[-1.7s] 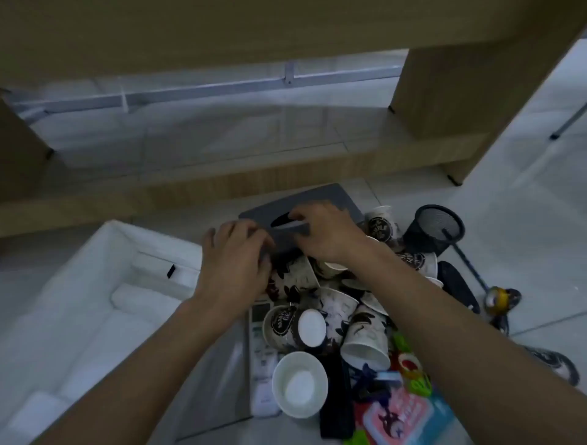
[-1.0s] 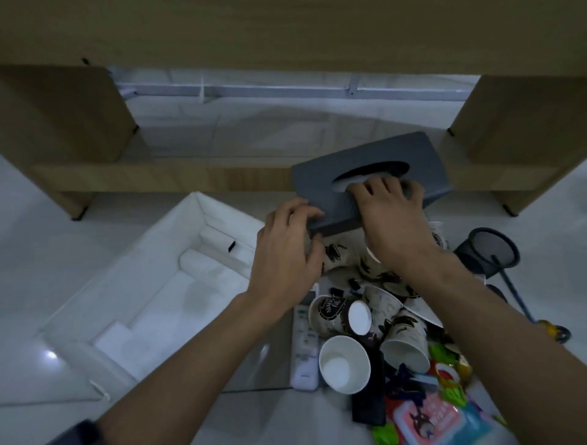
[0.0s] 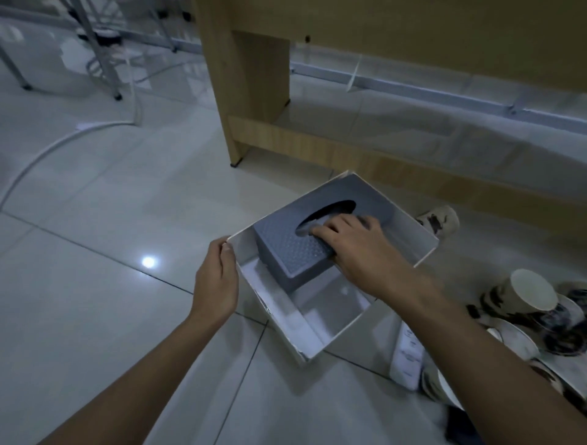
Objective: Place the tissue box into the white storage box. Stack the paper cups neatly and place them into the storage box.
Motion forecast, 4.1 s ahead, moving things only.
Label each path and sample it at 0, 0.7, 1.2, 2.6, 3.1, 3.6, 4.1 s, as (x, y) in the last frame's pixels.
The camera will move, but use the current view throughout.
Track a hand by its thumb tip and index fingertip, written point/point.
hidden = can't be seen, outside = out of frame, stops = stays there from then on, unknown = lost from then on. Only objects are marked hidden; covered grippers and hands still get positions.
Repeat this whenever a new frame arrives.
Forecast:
gray tissue box: (316, 228) (311, 228) (294, 240) (286, 236) stops
printed paper cup: (468, 334) (468, 334) (468, 334) (469, 336) (457, 320) (408, 335) (455, 382)
printed paper cup: (440, 385) (440, 385) (440, 385) (440, 385) (459, 397) (495, 361) (476, 370)
left hand: (226, 244)/(237, 243) (226, 244)/(236, 246) (227, 244)/(236, 246) (445, 337)/(452, 328) (472, 309)/(472, 323) (431, 366)/(414, 325) (487, 422)/(482, 362)
right hand: (333, 249)/(308, 222) (331, 247)/(306, 223) (324, 257)/(287, 232) (475, 353)/(494, 329) (461, 374)/(500, 338) (535, 368)/(523, 348) (545, 371)/(534, 354)

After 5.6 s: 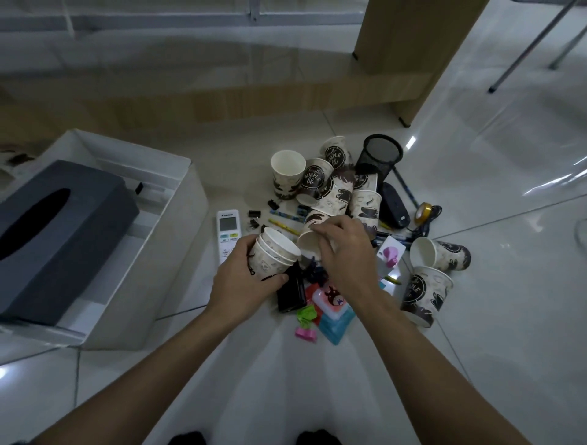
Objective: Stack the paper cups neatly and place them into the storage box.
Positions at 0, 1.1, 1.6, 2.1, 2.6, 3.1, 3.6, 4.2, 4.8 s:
stack of paper cups: (271, 255) (259, 229) (271, 224) (282, 208) (281, 200) (295, 185) (282, 188) (272, 210) (275, 210)
printed paper cup: (287, 173) (283, 166) (276, 204) hidden hidden hidden hidden hidden hidden
printed paper cup: (316, 175) (316, 175) (316, 175) (305, 179) (288, 178) hidden hidden hidden hidden
printed paper cup: (336, 153) (336, 153) (336, 153) (336, 153) (336, 153) (325, 154) (305, 128) (280, 191) hidden
printed paper cup: (336, 195) (336, 195) (336, 195) (336, 195) (336, 195) (336, 195) (336, 195) (320, 203) (336, 164)
left hand: (287, 277)/(266, 237) (274, 236)/(249, 195) (286, 240)/(263, 197) (295, 221)/(276, 186) (294, 213)/(274, 178) (306, 192)/(286, 158) (295, 203)/(276, 163) (282, 233)/(270, 185) (286, 234)/(270, 185)
right hand: (323, 234)/(316, 224) (298, 170)/(291, 164) (294, 198)/(281, 199) (310, 164)/(312, 155) (289, 165)/(281, 162) (322, 154)/(326, 134) (325, 113)/(322, 111) (309, 197)/(311, 171) (332, 163)/(360, 139)

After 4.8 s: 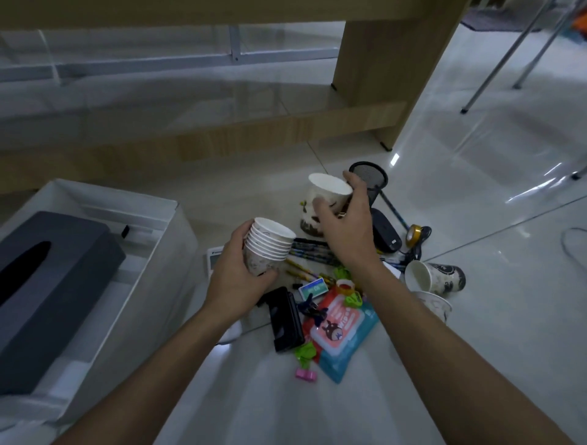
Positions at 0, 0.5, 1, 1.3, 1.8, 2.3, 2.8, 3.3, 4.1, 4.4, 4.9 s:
stack of paper cups: (266, 248) (305, 247) (302, 247) (303, 250) (315, 249) (309, 244) (322, 241) (389, 303) (366, 279) (374, 280) (370, 283)
printed paper cup: (323, 204) (317, 227) hidden hidden hidden hidden hidden hidden hidden hidden hidden
printed paper cup: hidden hidden (356, 241) (341, 213) (328, 235) hidden hidden hidden hidden hidden hidden
printed paper cup: (433, 306) (433, 306) (433, 306) (433, 306) (433, 306) (433, 306) (433, 306) (433, 334) (417, 264) hidden hidden
printed paper cup: (435, 278) (435, 278) (435, 278) (435, 278) (435, 278) (435, 278) (435, 278) (435, 278) (435, 278) (421, 277) (427, 248)
left hand: (279, 272)/(259, 223) (317, 273)/(297, 223) (306, 273)/(292, 223) (307, 274)/(293, 225) (311, 276)/(307, 225) (305, 269)/(299, 221) (322, 271)/(313, 217) (396, 330)/(383, 274) (373, 308)/(365, 255) (379, 311)/(366, 256) (373, 311)/(363, 260)
right hand: (319, 197)/(345, 172) (343, 228)/(351, 215) (352, 223)/(355, 224) (366, 203)/(364, 206) (330, 234)/(324, 241) (354, 218)/(357, 211) (360, 222)/(347, 214) (418, 310)/(428, 292) (406, 250)/(396, 252) (419, 291)/(431, 250) (427, 252)/(443, 234)

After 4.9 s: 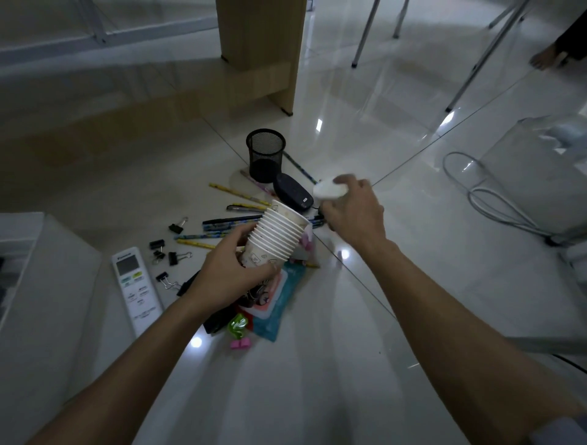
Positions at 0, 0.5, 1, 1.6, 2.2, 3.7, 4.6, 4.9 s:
stack of paper cups: (272, 240) (232, 213) (9, 244) outside outside outside outside outside
printed paper cup: (330, 197) (249, 177) hidden hidden hidden hidden hidden hidden
left hand: (279, 265)/(263, 221) (249, 242)/(220, 199) (22, 244)/(7, 217) outside outside outside outside outside
right hand: (324, 200)/(336, 180) (247, 177)/(248, 176) (27, 233)/(51, 153) outside outside outside outside outside

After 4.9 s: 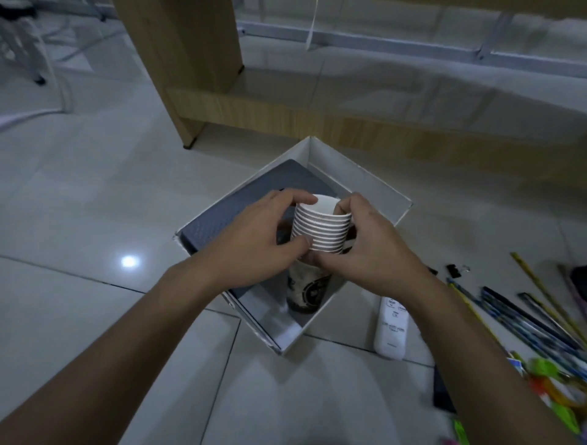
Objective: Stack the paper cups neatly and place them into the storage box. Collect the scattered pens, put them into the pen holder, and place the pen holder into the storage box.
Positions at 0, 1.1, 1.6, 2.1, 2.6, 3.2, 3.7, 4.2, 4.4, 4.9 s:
black mesh pen holder: (580, 284) (580, 284) (580, 284) (580, 284) (580, 284) (580, 284) outside outside outside outside
stack of paper cups: (316, 250) (304, 266) (310, 272) (308, 270) (316, 267) (288, 275) stops
left hand: (309, 236)/(317, 195) (300, 296)/(291, 275) (297, 299)/(290, 280) (296, 282)/(289, 270) (312, 263)/(299, 262) (535, 372)/(545, 379) outside outside outside outside
right hand: (302, 253)/(331, 222) (321, 261)/(312, 245) (333, 246)/(329, 238) (328, 244)/(322, 251) (390, 237)/(373, 227) (586, 393)/(579, 381) outside outside outside outside

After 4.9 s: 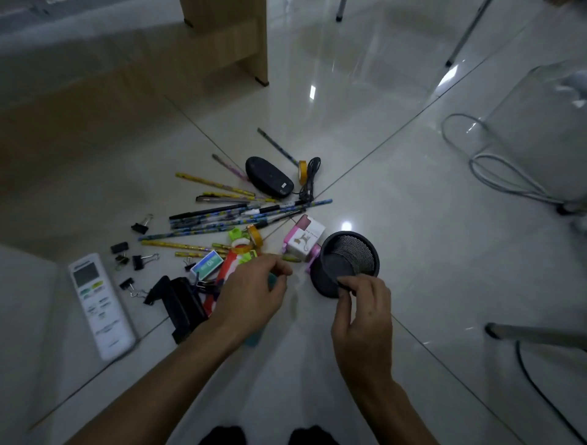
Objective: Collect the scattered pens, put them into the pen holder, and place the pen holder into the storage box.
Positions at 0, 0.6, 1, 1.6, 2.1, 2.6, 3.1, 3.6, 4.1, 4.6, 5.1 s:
yellow patterned pencil: (286, 259) hidden hidden (137, 266) (142, 248) (113, 250) (127, 258) hidden hidden hidden hidden
yellow patterned pencil: (179, 246) (179, 246) (179, 246) (183, 247) (145, 209) (98, 243) hidden hidden hidden hidden hidden
yellow patterned pencil: (193, 254) (193, 254) (193, 254) (193, 254) (193, 254) (183, 248) (106, 252) hidden hidden hidden hidden
bunch of pencils: hidden hidden hidden hidden hidden (101, 248) (115, 259) (121, 256) (117, 252) (137, 256) (165, 239)
blue patterned pencil: hidden hidden hidden hidden hidden hidden hidden (187, 288) (187, 265) (191, 257) (169, 219)
left hand: (283, 273)/(290, 269) (220, 238)/(228, 233) (200, 231)/(199, 222) (144, 235)/(154, 234) (147, 219)/(154, 225) (110, 231)/(126, 231) (120, 245)/(138, 243) (137, 243)/(147, 240) (136, 235)/(138, 243) (154, 265)/(150, 272) (177, 238)/(189, 248)
right hand: (345, 292)/(342, 280) (283, 257)/(275, 243) (273, 269)/(277, 244) (207, 250)/(207, 244) (165, 233)/(169, 233) (188, 245)/(195, 244) (189, 267)/(184, 267) (197, 285)/(198, 277) (195, 271)/(198, 262) (210, 260)/(211, 253) (184, 215)/(178, 217)

